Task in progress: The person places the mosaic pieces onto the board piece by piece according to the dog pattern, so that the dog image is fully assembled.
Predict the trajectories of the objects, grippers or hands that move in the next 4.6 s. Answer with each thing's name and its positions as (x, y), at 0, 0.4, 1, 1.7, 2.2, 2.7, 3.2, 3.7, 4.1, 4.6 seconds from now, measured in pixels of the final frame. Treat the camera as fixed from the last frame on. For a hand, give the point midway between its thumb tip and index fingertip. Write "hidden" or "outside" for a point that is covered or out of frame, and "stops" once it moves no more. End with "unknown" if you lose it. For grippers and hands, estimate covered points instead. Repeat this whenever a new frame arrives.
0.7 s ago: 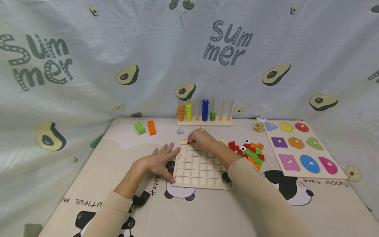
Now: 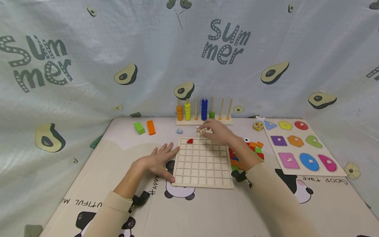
orange square tile: (260, 145) (260, 145) (258, 143) (205, 137) (196, 140) stops
red quarter-circle tile: (231, 143) (231, 143) (231, 143) (231, 143) (231, 143) (231, 143) (231, 143) (230, 141) (231, 142) (214, 133)
right hand: (199, 132) (246, 132) (254, 144) (202, 136) (192, 139) (198, 134) (233, 135) (227, 141) (228, 142) (211, 134)

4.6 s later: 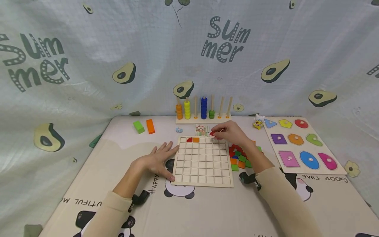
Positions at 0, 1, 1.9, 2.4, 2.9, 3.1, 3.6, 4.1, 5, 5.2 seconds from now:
red quarter-circle tile: (213, 132) (202, 139) stops
red quarter-circle tile: (235, 146) (235, 146) (235, 146) (235, 146) (228, 139) (203, 137) (181, 145) stops
right hand: (211, 133) (198, 142) (230, 140) (231, 146) (223, 140) (201, 139) (179, 144) (179, 146) (240, 133) (242, 138)

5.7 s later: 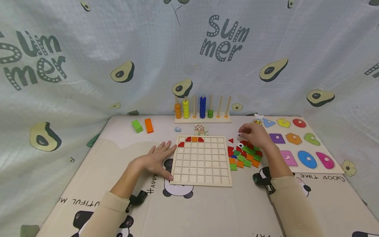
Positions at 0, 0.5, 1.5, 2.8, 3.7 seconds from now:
white eye tile: (241, 134) (195, 138) (187, 144) stops
red triangle tile: (232, 140) (232, 140) (232, 140) (232, 139) (203, 137)
right hand: (236, 134) (191, 136) (184, 144) (228, 140) (201, 137)

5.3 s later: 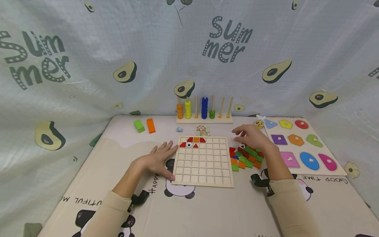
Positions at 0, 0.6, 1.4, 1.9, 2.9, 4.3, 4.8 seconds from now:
white eye tile: (242, 145) (242, 145) (206, 141) (202, 146) stops
red quarter-circle tile: (232, 149) (232, 149) hidden hidden hidden (225, 133) (210, 143)
right hand: (230, 137) (239, 146) (204, 141) (199, 145) (203, 142) (220, 135) (207, 142)

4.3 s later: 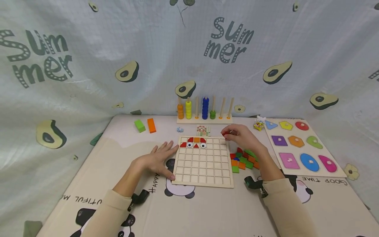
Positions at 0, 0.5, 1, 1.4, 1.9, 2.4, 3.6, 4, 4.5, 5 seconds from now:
red quarter-circle tile: (226, 134) (211, 143) (210, 146) stops
green square tile: (259, 150) (259, 150) (259, 150) (259, 150) (259, 150) (259, 150) (187, 145) (182, 150) stops
right hand: (220, 136) (208, 142) (205, 145) (208, 142) (235, 137) (254, 149) (186, 143) (180, 149) (179, 151) (196, 140)

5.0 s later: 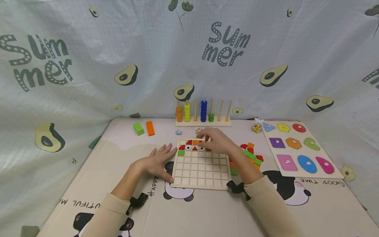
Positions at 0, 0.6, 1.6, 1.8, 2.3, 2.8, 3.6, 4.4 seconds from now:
red quarter-circle tile: (244, 146) (243, 146) (213, 138) (193, 146) (188, 153) stops
right hand: (195, 142) (238, 141) (211, 138) (192, 145) (185, 152) (185, 154) (236, 137) (234, 152)

